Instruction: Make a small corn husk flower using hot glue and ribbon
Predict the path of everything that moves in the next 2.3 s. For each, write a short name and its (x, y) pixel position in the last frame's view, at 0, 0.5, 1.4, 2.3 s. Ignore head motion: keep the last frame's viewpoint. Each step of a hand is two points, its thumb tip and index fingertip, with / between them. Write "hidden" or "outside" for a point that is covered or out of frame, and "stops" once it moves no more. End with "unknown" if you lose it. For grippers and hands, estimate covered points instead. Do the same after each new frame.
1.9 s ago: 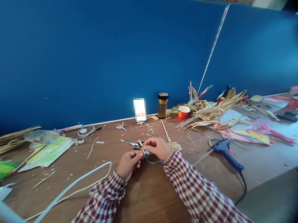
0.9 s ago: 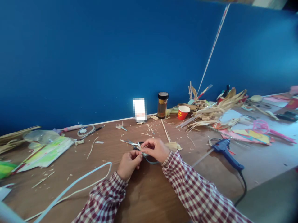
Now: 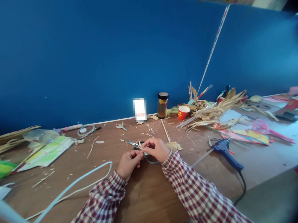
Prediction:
left hand: (145, 153)/(143, 158) (143, 151)/(143, 155) (142, 150)/(144, 153) (140, 149)/(140, 151)

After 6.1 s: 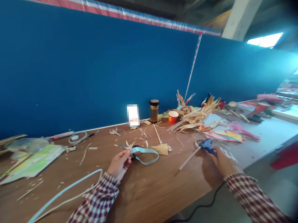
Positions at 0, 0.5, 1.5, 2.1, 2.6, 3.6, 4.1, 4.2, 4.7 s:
small corn husk flower: (130, 147) (130, 147) (132, 146) (130, 146) (122, 145) stops
light blue ribbon: (154, 152) (153, 152) (139, 163) (137, 164) (143, 170) stops
blue hot glue gun: (208, 147) (201, 136) (141, 136) (138, 137) (144, 144) (140, 148) stops
left hand: (132, 152)/(131, 151) (132, 151)/(131, 151) (132, 150)/(132, 149) (131, 150)/(131, 151) (124, 147)/(125, 150) stops
right hand: (212, 153)/(213, 149) (197, 145)/(199, 146) (137, 146)/(141, 136) (135, 147)/(141, 136) (150, 145)/(147, 157) (145, 152)/(143, 159) stops

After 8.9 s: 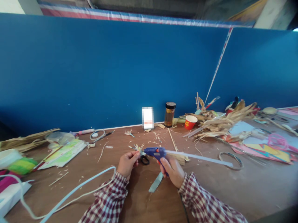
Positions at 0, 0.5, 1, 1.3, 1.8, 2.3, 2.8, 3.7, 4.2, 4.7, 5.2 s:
small corn husk flower: (139, 149) (139, 149) (138, 149) (138, 148) (137, 149) (140, 149) (142, 151) (145, 153) stops
light blue ribbon: (158, 180) (158, 180) (158, 179) (167, 163) (168, 163) (168, 164) (158, 180) (159, 184) (160, 184) stops
blue hot glue gun: (157, 153) (158, 153) (159, 153) (184, 155) (232, 160) (238, 163) stops
left hand: (141, 152)/(140, 154) (141, 152)/(140, 154) (141, 152)/(140, 153) (141, 152)/(139, 152) (141, 153)/(139, 152) (142, 154)/(141, 155) (144, 155)/(143, 155) (147, 158)/(146, 157) stops
right hand: (162, 157)/(158, 165) (162, 157)/(159, 166) (164, 159)/(161, 163) (191, 166)/(190, 157) (237, 168)/(237, 163) (221, 167)/(213, 162) (150, 152)/(147, 156) (150, 159)/(147, 160) stops

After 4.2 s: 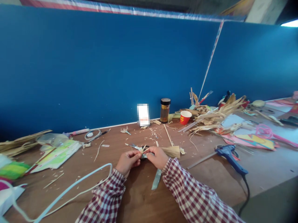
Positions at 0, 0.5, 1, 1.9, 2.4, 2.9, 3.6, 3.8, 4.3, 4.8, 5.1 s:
light blue ribbon: (157, 178) (157, 178) (158, 178) (159, 179) (159, 180) (160, 180) (148, 155) (144, 156) (144, 156) (146, 157) (146, 157)
right hand: (147, 154)/(142, 155) (146, 154)/(143, 155) (146, 153)/(144, 155) (146, 155)/(142, 155) (145, 156)/(142, 156) (144, 157)/(144, 158) (143, 157)/(143, 158) (145, 153)/(144, 157) (145, 151)/(145, 142) (145, 151)/(144, 153) (145, 151)/(145, 152)

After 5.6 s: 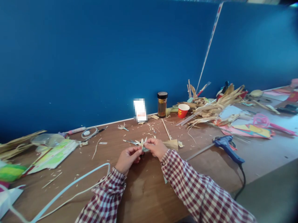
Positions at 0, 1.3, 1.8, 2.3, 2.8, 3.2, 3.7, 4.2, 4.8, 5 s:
small corn husk flower: (142, 144) (139, 145) (139, 145) (140, 145) (139, 145) (139, 144) (136, 143) (135, 142) (139, 144) (139, 144)
light blue ribbon: (146, 150) (147, 148) (147, 147) (147, 148) (146, 148) (146, 147) (145, 146) (140, 146) (142, 148) (142, 149)
right hand: (144, 144)/(144, 145) (142, 152)/(143, 152) (144, 151)/(143, 151) (143, 151)/(144, 152) (143, 149)/(142, 152) (142, 148)/(142, 151) (142, 146)/(142, 146) (144, 144)/(140, 141) (143, 147)/(141, 147) (142, 147)/(142, 147)

